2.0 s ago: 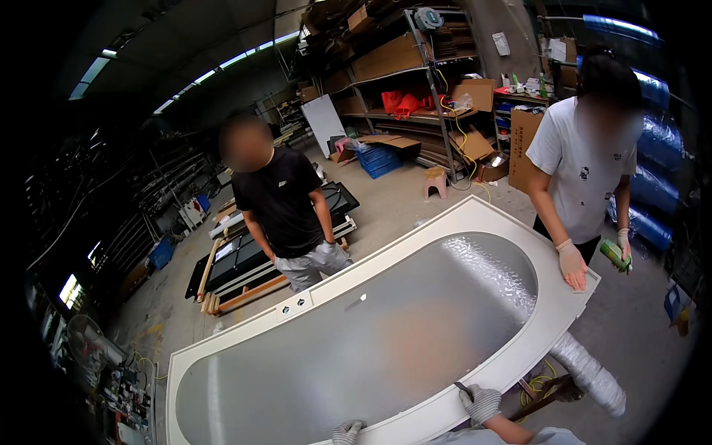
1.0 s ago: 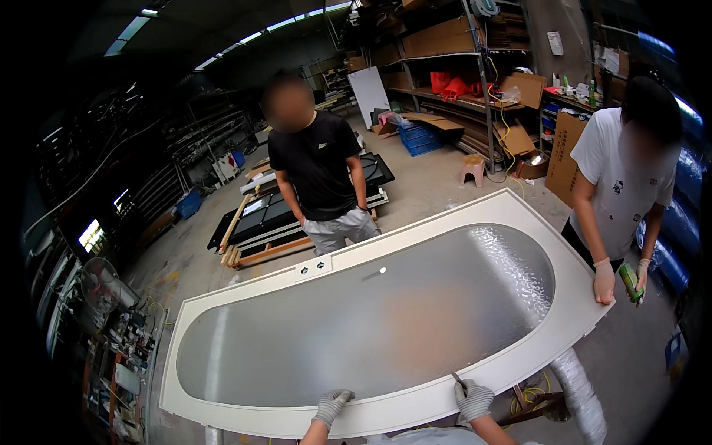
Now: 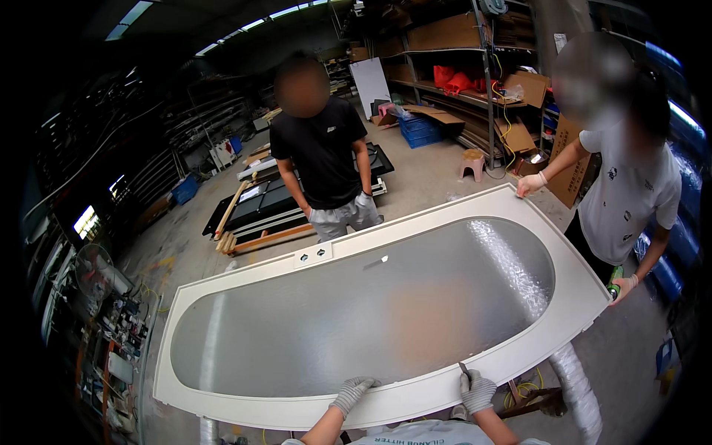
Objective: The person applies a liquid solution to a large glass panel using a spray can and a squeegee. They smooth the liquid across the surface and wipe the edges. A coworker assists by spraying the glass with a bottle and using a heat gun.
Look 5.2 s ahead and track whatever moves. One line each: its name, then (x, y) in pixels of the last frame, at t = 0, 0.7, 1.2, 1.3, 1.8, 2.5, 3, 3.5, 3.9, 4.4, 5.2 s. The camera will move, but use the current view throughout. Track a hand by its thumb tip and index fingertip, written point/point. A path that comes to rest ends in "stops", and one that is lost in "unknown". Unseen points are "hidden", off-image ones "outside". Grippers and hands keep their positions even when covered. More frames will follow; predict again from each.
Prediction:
left hand: (374, 380)/(378, 384) (390, 374)/(391, 380) (399, 372)/(397, 379) (400, 372)/(398, 379) (405, 373)/(404, 378) (410, 373)/(410, 379) (421, 374)/(419, 376) (426, 373)/(424, 377) (427, 373)/(425, 377) stops

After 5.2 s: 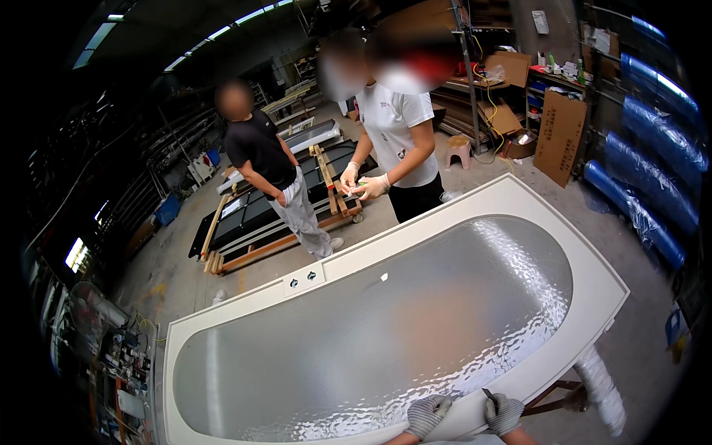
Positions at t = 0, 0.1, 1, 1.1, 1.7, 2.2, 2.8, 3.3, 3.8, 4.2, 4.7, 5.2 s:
small metal scraper blade: (487, 394) (488, 394) (488, 391) (489, 390) (495, 383) (496, 384) (477, 393) (497, 383) (519, 366) (520, 364) (524, 358) (527, 356)
left hand: (451, 401)/(448, 402) (452, 402)/(448, 404) (451, 399)/(448, 395) (451, 398)/(449, 394) (455, 395)/(451, 392) (426, 411)/(428, 408) (415, 411)/(418, 413) (446, 399)/(449, 401) (472, 393)/(473, 391) (482, 397)/(481, 389) (446, 406)/(449, 402) (418, 413)/(421, 410)
right hand: (488, 403)/(494, 399) (488, 404)/(494, 400) (487, 399)/(493, 395) (488, 398)/(493, 394) (492, 394)/(498, 388) (492, 395)/(498, 389) (479, 401)/(483, 398) (497, 392)/(501, 388) (519, 374)/(522, 373) (520, 373)/(525, 372) (523, 367)/(527, 365) (526, 365)/(530, 364)

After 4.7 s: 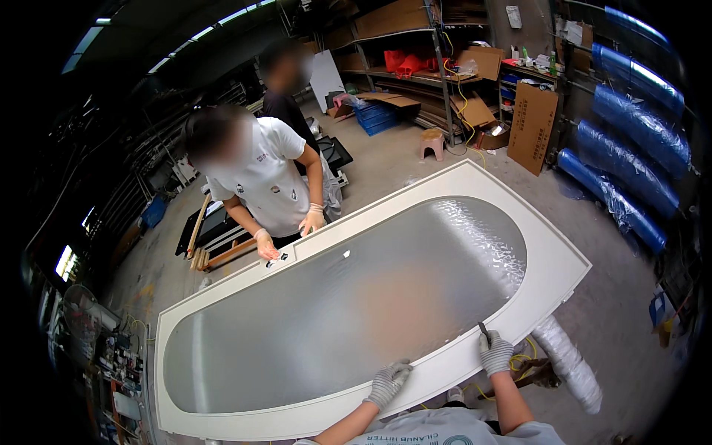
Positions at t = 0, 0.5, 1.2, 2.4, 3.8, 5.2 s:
small metal scraper blade: (483, 328) (486, 327) (483, 328) (471, 335) (434, 364) (442, 359)
left hand: (407, 373)/(411, 369) (382, 380)/(385, 377) (392, 373)/(395, 373) (361, 383)/(364, 383) (364, 384)/(365, 382) (380, 379)/(381, 377)
right hand: (482, 336)/(487, 336) (485, 335)/(490, 335) (483, 335)/(488, 336) (470, 343)/(476, 344) (435, 371)/(442, 367) (442, 366)/(450, 365)

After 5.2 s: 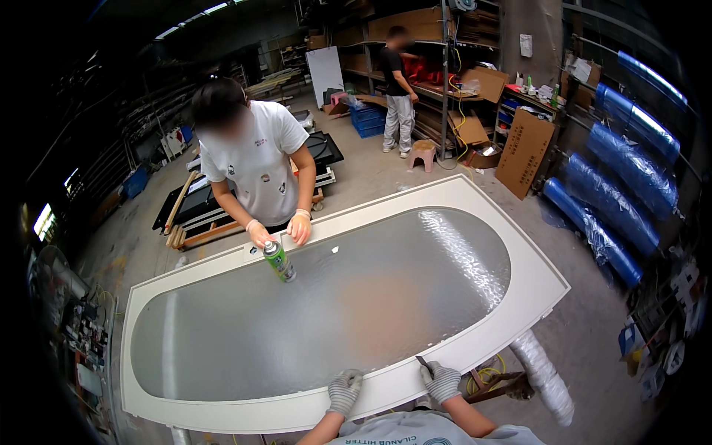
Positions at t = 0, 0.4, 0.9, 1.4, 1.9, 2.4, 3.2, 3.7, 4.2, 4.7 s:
left hand: (358, 377)/(359, 376) (361, 375)/(361, 373) (360, 377)/(359, 374) (287, 390)/(284, 394) (387, 377)/(385, 373) (297, 397)/(290, 395) (365, 381)/(361, 375) (360, 382)/(355, 373) (330, 395)/(331, 385) (343, 388)/(342, 376)

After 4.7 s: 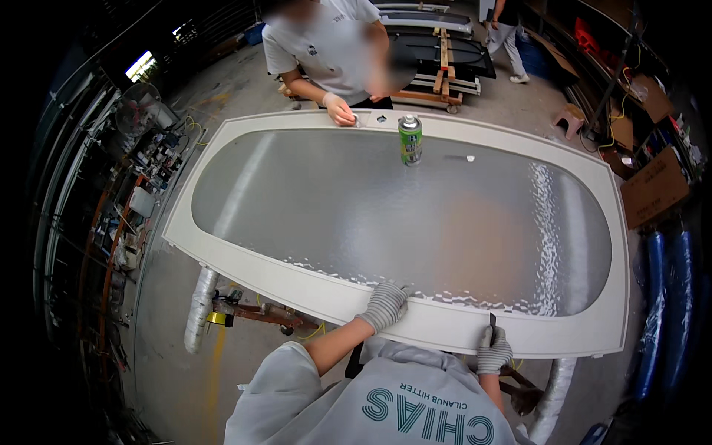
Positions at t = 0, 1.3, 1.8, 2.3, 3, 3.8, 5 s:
small metal scraper blade: (493, 322) (500, 324) (497, 320) (504, 317) (500, 318) (500, 325) (339, 289)
left hand: (404, 304)/(411, 291) (363, 296)/(364, 284) (335, 288)/(325, 267) (374, 300)/(360, 278) (383, 303)/(364, 280) (349, 299)/(325, 283) (288, 273)/(283, 257)
right hand: (488, 328)/(491, 330) (493, 331)/(495, 335) (492, 327)/(495, 331) (501, 324)/(502, 329) (493, 326)/(498, 327) (495, 332)/(492, 339) (344, 299)/(343, 291)

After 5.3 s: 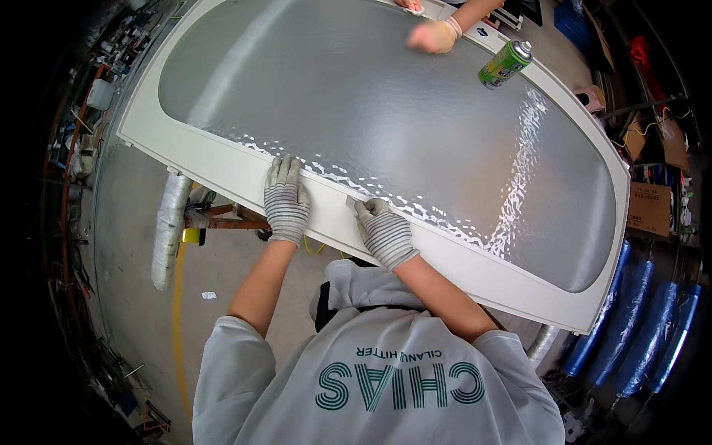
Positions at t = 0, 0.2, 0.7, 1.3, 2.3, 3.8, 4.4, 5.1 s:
small metal scraper blade: (352, 202) (418, 235) (374, 214) (483, 272) (478, 267) (486, 265) (468, 258) hidden
left hand: (298, 184)/(296, 159) (300, 186)/(297, 163) (305, 183)/(296, 159) (446, 264)/(455, 238) (405, 256)/(408, 226) (460, 293)/(472, 261) (433, 296)/(447, 282) (402, 315)/(414, 303)
right hand: (363, 220)/(362, 206) (424, 253)/(423, 235) (383, 224)/(384, 217) (485, 287)/(489, 276) (485, 279)/(485, 271) (496, 271)/(491, 269) (476, 267)/(475, 262) (417, 296)/(412, 291)

